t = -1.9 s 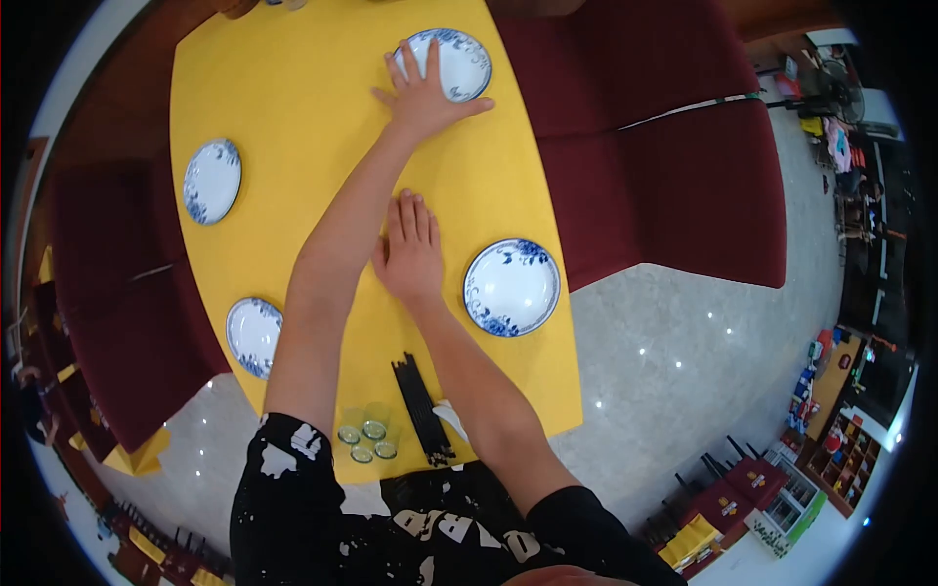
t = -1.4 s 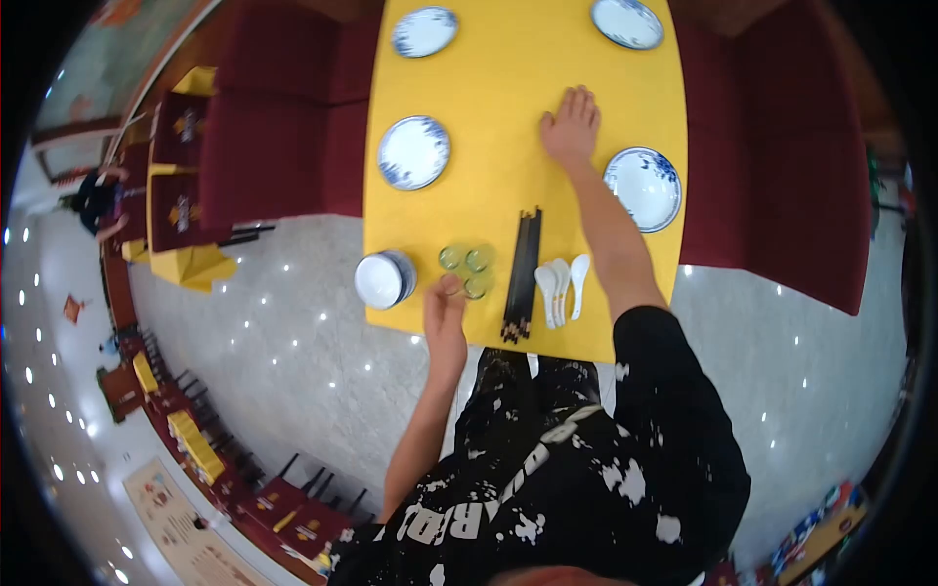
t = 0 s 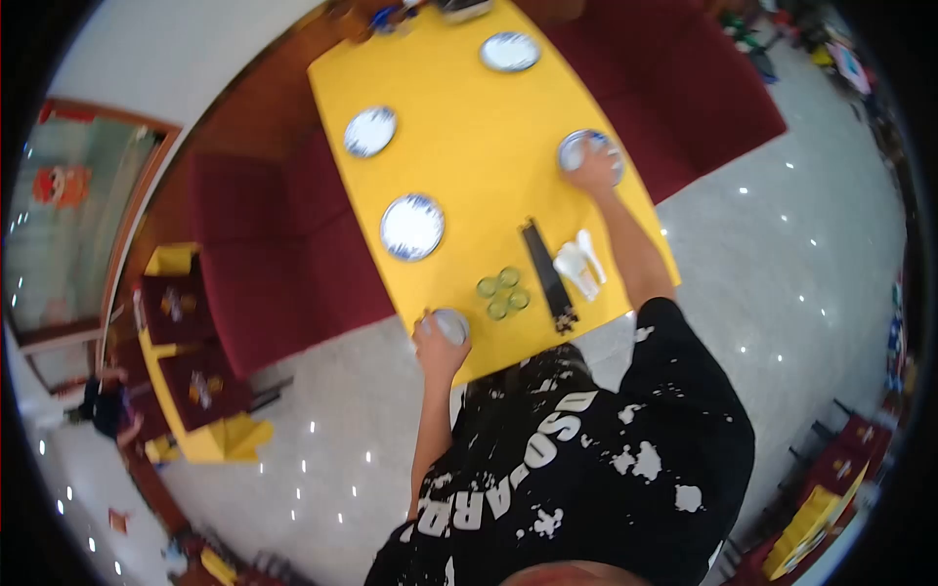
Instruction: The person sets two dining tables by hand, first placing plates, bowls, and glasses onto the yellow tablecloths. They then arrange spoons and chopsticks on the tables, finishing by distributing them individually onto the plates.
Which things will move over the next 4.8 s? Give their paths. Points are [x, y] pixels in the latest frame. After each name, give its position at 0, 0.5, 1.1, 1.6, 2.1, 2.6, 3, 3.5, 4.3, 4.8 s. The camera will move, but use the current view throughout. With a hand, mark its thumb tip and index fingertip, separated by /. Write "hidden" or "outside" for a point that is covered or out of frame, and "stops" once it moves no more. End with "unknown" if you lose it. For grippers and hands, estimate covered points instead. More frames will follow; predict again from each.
small white bowl: [447, 328] [407, 226] stops
small white bowl: hidden [435, 328] [474, 117] [506, 44] stops
small white bowl: hidden hidden [445, 322] [368, 196] [373, 122] stops
small greenish glass: [509, 277] [509, 277] [509, 277] [509, 277] [509, 277] [509, 277] [514, 265] [583, 162] stops
small greenish glass: [487, 287] [487, 287] [487, 287] [487, 287] [487, 287] [487, 287] [487, 287] [470, 276] [406, 227] [406, 227]
small greenish glass: [517, 299] [517, 299] [517, 299] [517, 299] [517, 299] [517, 299] [517, 299] [517, 299] [523, 142] [507, 40]
small greenish glass: [497, 309] [497, 309] [497, 309] [497, 309] [497, 309] [497, 309] [497, 309] [497, 309] [495, 301] [396, 192]
left hand: [467, 339]/[425, 309] [422, 241]/[389, 210] [466, 330]/[430, 295] [386, 188]/[358, 153] [395, 123]/[358, 109] [411, 204]/[388, 192] [477, 274]/[462, 247] [475, 271]/[455, 260] [508, 296]/[482, 278] [410, 178]/[390, 172]
right hand: [563, 173]/[588, 134] [454, 324]/[442, 285] [459, 132]/[476, 97] [491, 48]/[508, 24] [610, 238]/[615, 225] [499, 308]/[506, 264] [508, 270]/[518, 245] [577, 165]/[590, 146] [511, 143]/[520, 124] [497, 45]/[511, 27]

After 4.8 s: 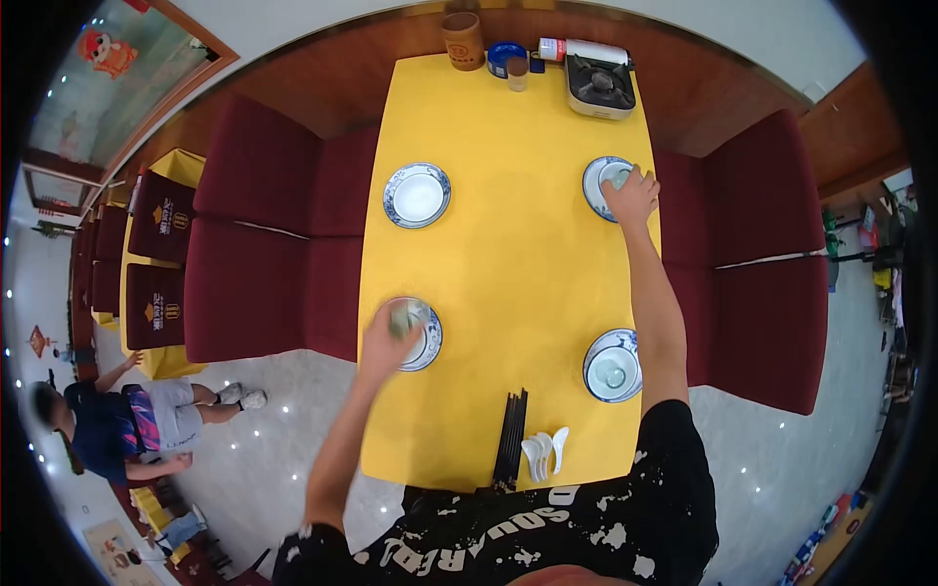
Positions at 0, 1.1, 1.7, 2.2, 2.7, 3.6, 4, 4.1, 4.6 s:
small greenish glass: [402, 319] [411, 193] stops
white ceramic spoon: [532, 454] [532, 454] [532, 454] [532, 454] [532, 454] [532, 453] [541, 456] [541, 457] [548, 477]
left hand: [421, 326]/[404, 302] [481, 420]/[481, 409] [453, 516]/[452, 509] [443, 544]/[443, 539] [444, 527]/[445, 521] [521, 477]/[499, 455] [526, 470]/[506, 454] [534, 471]/[518, 458] [566, 480]/[570, 474]
right hand: [608, 184]/[636, 170] [539, 484]/[566, 474] [577, 572]/[581, 566] [572, 582]/[575, 577] outside/[565, 584] [536, 477]/[559, 466] [551, 472]/[561, 464] [549, 475]/[554, 469] [568, 494]/[560, 483]

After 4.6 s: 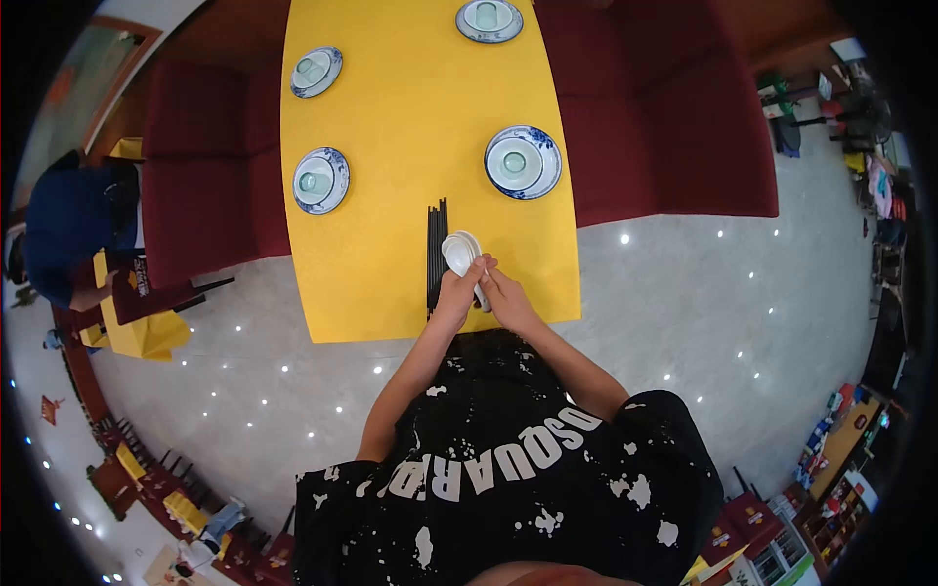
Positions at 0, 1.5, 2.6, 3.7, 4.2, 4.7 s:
white ceramic spoon: [466, 256] [535, 155] stops
white ceramic spoon: [463, 258] [293, 178] stops
white ceramic spoon: [460, 259] [318, 147] [510, 13] stops
white ceramic spoon: [457, 261] [295, 146] [303, 61] [293, 72] stops
bundle of black chopsticks: [437, 256] [437, 256] [437, 256] [429, 265] [414, 321] [468, 291]
left hand: [476, 259]/[486, 260] [290, 135]/[307, 136] [289, 66]/[290, 64] [383, 313]/[388, 305] [392, 328]/[414, 315] [486, 308]/[495, 299]
right hand: [484, 276]/[477, 273] [305, 171]/[310, 166] [474, 80]/[473, 64] [428, 274]/[433, 261] [395, 338]/[396, 339] [484, 352]/[480, 345]

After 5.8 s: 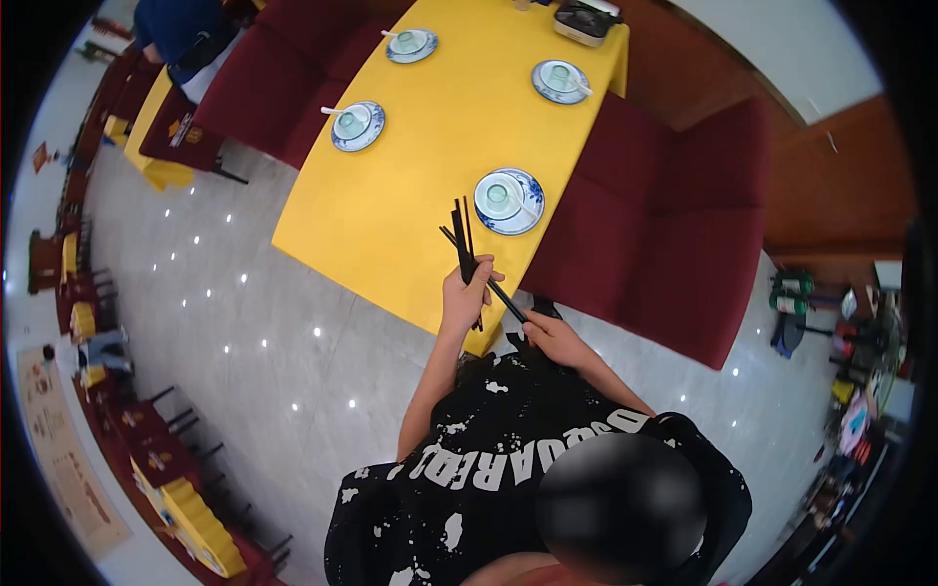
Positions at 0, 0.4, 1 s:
bundle of black chopsticks: [467, 264] [488, 244] [482, 322]
pair of black chopsticks: [497, 289] [554, 179] [520, 181]
left hand: [487, 261]/[491, 260] [500, 232]/[497, 237] [483, 309]/[483, 314]
right hand: [527, 324]/[517, 313] [591, 220]/[586, 227] [561, 203]/[558, 211]

